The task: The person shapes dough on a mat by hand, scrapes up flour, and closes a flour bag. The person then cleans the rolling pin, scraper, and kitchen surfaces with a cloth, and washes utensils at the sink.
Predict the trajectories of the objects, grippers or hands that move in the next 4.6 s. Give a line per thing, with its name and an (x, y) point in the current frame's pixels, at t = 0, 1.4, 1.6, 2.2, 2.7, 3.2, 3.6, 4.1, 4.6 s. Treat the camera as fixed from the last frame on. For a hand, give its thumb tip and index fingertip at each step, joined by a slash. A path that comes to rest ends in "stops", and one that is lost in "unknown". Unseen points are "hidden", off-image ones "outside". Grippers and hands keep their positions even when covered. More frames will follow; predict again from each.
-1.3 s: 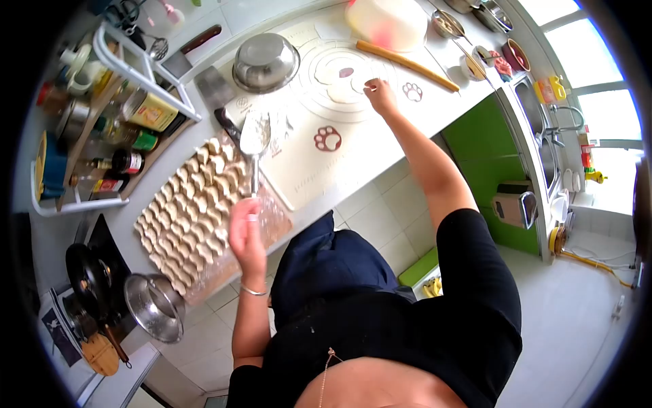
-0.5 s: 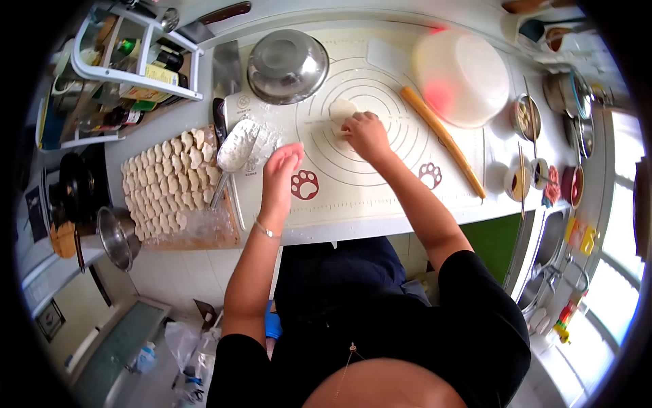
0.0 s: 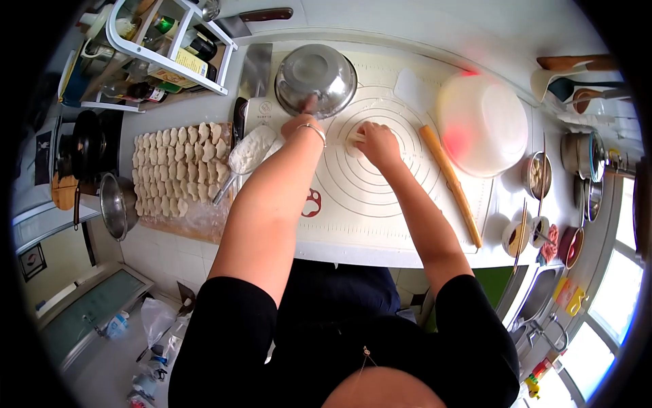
upturned steel bowl: (316, 81) (311, 38) (312, 38) (325, 98) stops
white dough: (356, 144) (299, 91) (298, 88) (373, 184) (376, 172) (378, 161) (370, 169) (392, 189) (372, 166)
left hand: (306, 107)/(306, 126) (271, 53)/(278, 52) (273, 55)/(280, 54) (296, 132)/(297, 131) (383, 207)/(382, 196) (371, 157)/(375, 151) (365, 191)/(361, 175) (384, 185)/(384, 175) (368, 171)/(367, 154)
right hand: (358, 144)/(362, 133) (307, 98)/(299, 88) (302, 98)/(293, 84) (391, 167)/(401, 148) (391, 179)/(389, 173) (399, 130)/(393, 129) (383, 151)/(382, 146) (410, 141)/(403, 148) (390, 140)/(391, 137)

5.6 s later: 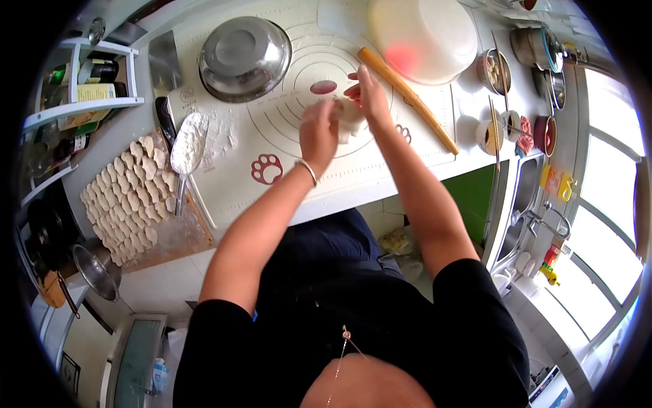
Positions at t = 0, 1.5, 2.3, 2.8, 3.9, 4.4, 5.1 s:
white dough: (348, 118) (329, 114) (332, 129) (314, 114) (345, 112) (310, 95) (320, 97)
left hand: (334, 114)/(331, 102) (324, 111)/(318, 108) (319, 131)/(317, 119) (314, 134)/(305, 112) (340, 120)/(343, 101) (311, 106)/(301, 87) (322, 115)/(309, 86)
right hand: (360, 70)/(343, 83) (332, 77)/(329, 86) (328, 84)/(325, 81) (326, 89)/(325, 86) (355, 71)/(340, 85) (328, 70)/(327, 67) (326, 63)/(328, 61)

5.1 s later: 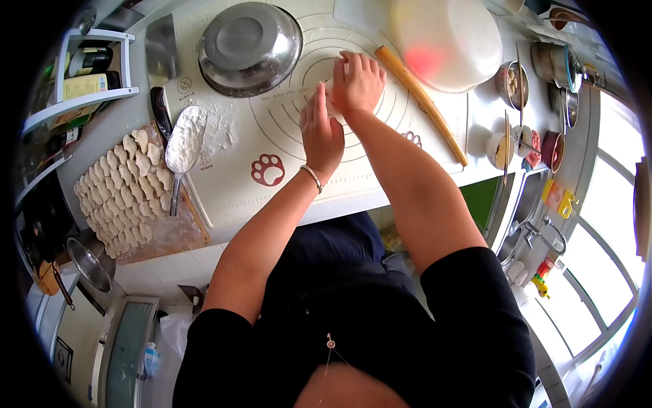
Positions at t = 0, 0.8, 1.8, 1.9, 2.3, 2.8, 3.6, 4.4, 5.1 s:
upturned steel bowl: (250, 49) (250, 49) (250, 49) (250, 49) (245, 43) (230, 7) (205, 4) (201, 7) (242, 37)
white dough: (332, 100) (360, 145) (339, 124) (340, 133) (334, 126) (294, 84) (240, 48) (223, 46) hidden
left hand: (332, 118)/(321, 86) (337, 139)/(338, 118) (246, 87)/(258, 92) (249, 83)/(256, 99) (240, 92)/(241, 97) (202, 40)/(208, 49) (173, 43)/(176, 41) (174, 50)/(177, 48) (238, 84)/(242, 89)
right hand: (341, 60)/(343, 57) (387, 124)/(368, 108) (346, 120)/(340, 101) (345, 131)/(342, 111) (327, 135)/(341, 105) (287, 98)/(312, 64) (244, 152)/(221, 137) (240, 56)/(217, 40) (347, 52)/(318, 46)

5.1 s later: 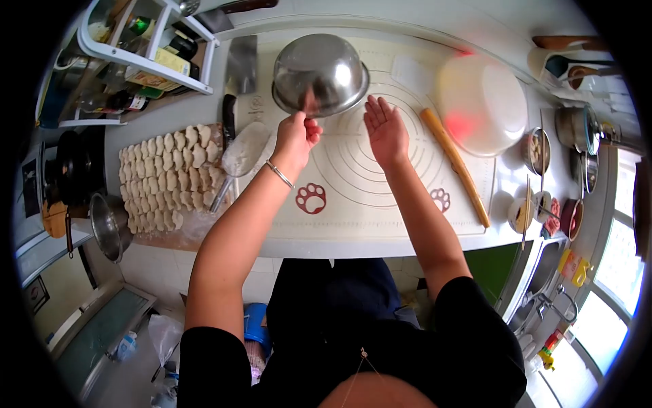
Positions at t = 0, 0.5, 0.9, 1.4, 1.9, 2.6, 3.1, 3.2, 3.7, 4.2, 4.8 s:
upturned steel bowl: (319, 74) (320, 96) stops
left hand: (307, 113)/(310, 119) (415, 163)/(412, 130) (438, 154)/(435, 122) (480, 238)/(495, 186) (418, 268)/(434, 229) (410, 249)/(440, 234) (469, 202)/(454, 165) (502, 240)/(498, 180) (504, 291)/(513, 219) (432, 282)/(466, 248) (289, 287)/(276, 274)
right hand: (399, 107)/(376, 98) (423, 131)/(386, 118) (408, 149)/(396, 126) (465, 173)/(434, 159) (437, 219)/(396, 198) (457, 191)/(436, 177) (466, 243)/(447, 201) (466, 184)/(437, 167) (471, 206)/(446, 184) (454, 239)/(456, 222) (457, 288)/(457, 282)

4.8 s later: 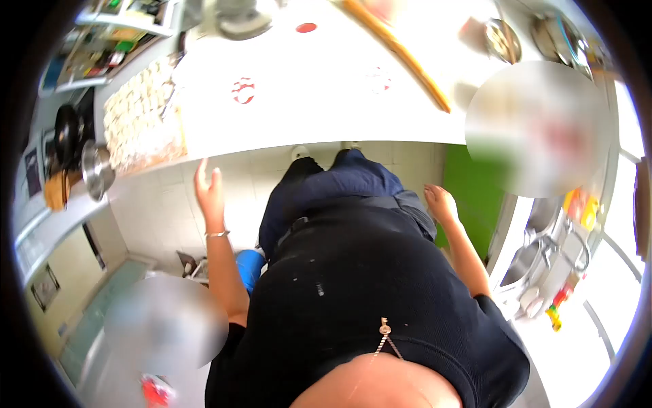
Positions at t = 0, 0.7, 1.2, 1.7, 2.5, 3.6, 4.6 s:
left hand: (216, 169)/(206, 159) (221, 170)/(226, 157) (237, 169)/(235, 153) (242, 162)/(236, 156) (216, 134)/(215, 133) (203, 105)/(203, 100) (247, 168)/(241, 150)
right hand: (427, 191)/(427, 186) (264, 159)/(245, 139) (257, 137)/(239, 142) (263, 141)/(243, 130) (426, 154)/(417, 132) (358, 157)/(350, 128) (226, 134)/(226, 140)

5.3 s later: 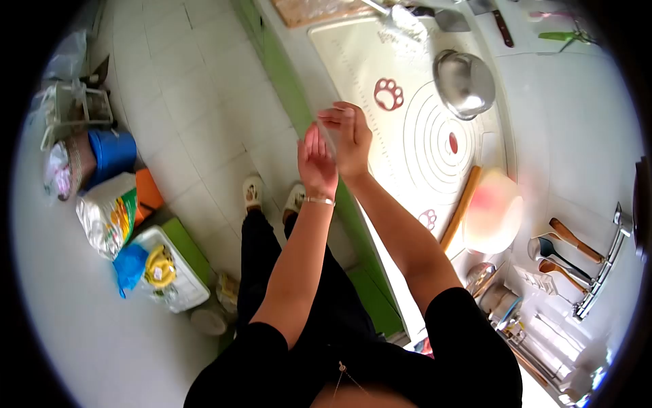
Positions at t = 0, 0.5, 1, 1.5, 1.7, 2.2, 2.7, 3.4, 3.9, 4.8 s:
metal flour scoop: (405, 22) (405, 22) (405, 22) (405, 22) (405, 22) (405, 22) (405, 22) (405, 22) (420, 21) (457, 131)
left hand: (301, 139)/(314, 125) (353, 116)/(377, 104) (456, 105)/(476, 108) (490, 213)/(491, 227) (396, 368)/(389, 378) (290, 395)/(276, 387) (263, 387)/(268, 384) (443, 228)/(466, 217) (373, 14)/(378, 4) (424, 148)/(431, 136)
right hand: (350, 109)/(335, 105) (422, 152)/(402, 133) (478, 158)/(457, 142) (474, 266)/(480, 240) (364, 389)/(379, 381) (262, 404)/(268, 394) (268, 395)/(274, 392) (484, 237)/(480, 200) (419, 129)/(417, 122) (438, 156)/(430, 158)

